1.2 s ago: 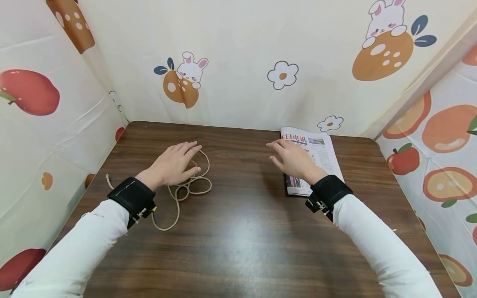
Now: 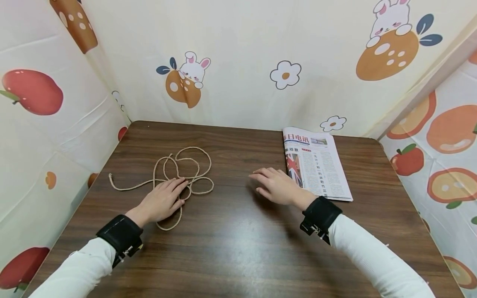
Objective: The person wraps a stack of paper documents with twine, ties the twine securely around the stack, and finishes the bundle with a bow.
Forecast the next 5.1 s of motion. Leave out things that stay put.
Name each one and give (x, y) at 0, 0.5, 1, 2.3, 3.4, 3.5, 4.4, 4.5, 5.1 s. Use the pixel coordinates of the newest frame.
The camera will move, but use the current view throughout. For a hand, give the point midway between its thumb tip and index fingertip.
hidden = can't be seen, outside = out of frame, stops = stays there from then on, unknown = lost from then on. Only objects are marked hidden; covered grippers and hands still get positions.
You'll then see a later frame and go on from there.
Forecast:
beige twine: (189, 180) (192, 179) (206, 184) (238, 195) (241, 194) (241, 194) (241, 195) (241, 200) (243, 205)
left hand: (185, 193) (189, 196) (204, 202) (239, 217) (198, 200) (196, 201) (178, 199) (175, 197) (172, 195)
right hand: (253, 183) (251, 187) (248, 190) (259, 204) (268, 207) (269, 207) (282, 213) (285, 214) (296, 217)

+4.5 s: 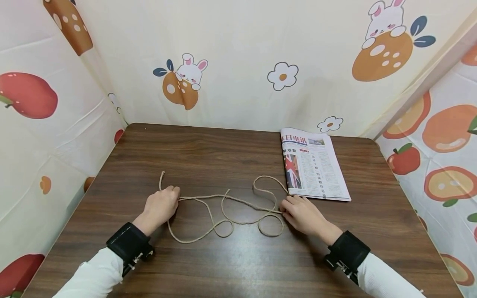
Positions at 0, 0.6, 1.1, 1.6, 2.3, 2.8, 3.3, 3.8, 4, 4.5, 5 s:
beige twine: (240, 201) (242, 207) (243, 207) (247, 208) (248, 208) (248, 208) (248, 216) (254, 211) (257, 209) (261, 206) (262, 202)
left hand: (173, 200) (170, 197) (168, 197) (170, 199) (188, 202) (193, 197) (192, 201) (184, 202) (182, 201) (173, 200) (170, 200)
right hand: (284, 214) (295, 218) (312, 219) (315, 217) (302, 231) (273, 227) (277, 224) (310, 218) (320, 217) (343, 215) (365, 210)

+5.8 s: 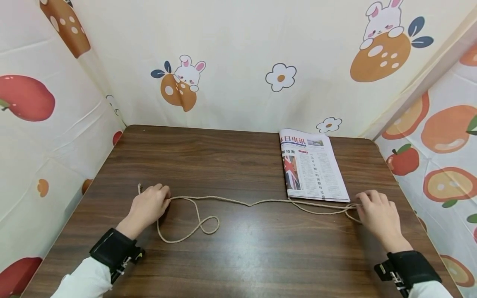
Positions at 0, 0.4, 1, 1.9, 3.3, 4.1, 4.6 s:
left hand: (167, 202) (186, 217) (193, 226) (146, 208) (176, 196) (183, 201) (180, 204)
right hand: (361, 205) (332, 214) (345, 217) (356, 209) (343, 199) (328, 204) (342, 208)

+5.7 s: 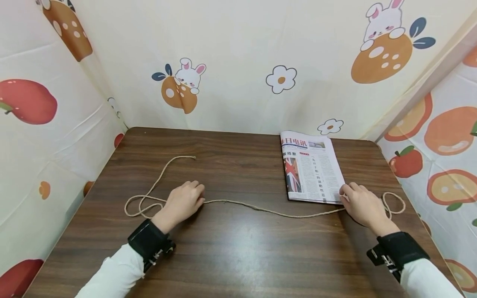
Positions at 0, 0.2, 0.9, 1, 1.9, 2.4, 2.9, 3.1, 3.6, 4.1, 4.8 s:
left hand: (201, 200) (220, 195) (268, 177) (273, 175) (281, 171) (286, 168) (285, 169) (285, 170) (287, 169) (290, 166) (277, 165)
right hand: (344, 198) (342, 190) (339, 175) (339, 174) (345, 172) (345, 175) (343, 177) (342, 178) (342, 178) (336, 173) (328, 173)

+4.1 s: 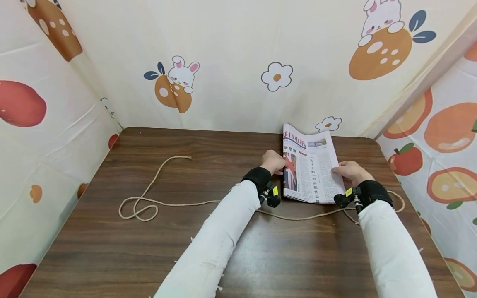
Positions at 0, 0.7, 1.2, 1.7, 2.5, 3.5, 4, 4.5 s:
stack of folded newspapers: (312, 167) (302, 170) (281, 181) (259, 199) (250, 214) stops
left hand: (287, 165) (274, 165) (250, 177) (224, 199) (216, 217) (209, 215) (180, 196) (152, 182)
right hand: (334, 172) (326, 172) (308, 183) (288, 204) (280, 220) (286, 216) (283, 212) (276, 210)

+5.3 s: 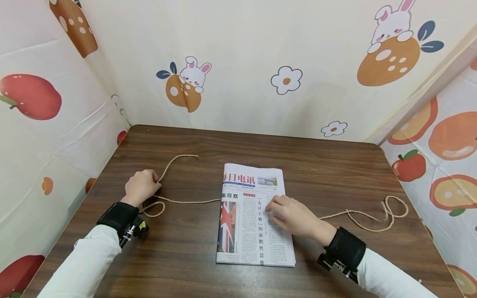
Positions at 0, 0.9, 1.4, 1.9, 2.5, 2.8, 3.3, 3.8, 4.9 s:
left hand: (155, 185) (180, 179) (208, 183) (231, 200) (237, 206) (238, 209) (232, 208) (215, 202) (214, 208)
right hand: (269, 217) (266, 216) (258, 202) (244, 198) (245, 207) (246, 208) (257, 198) (295, 174) (362, 160)

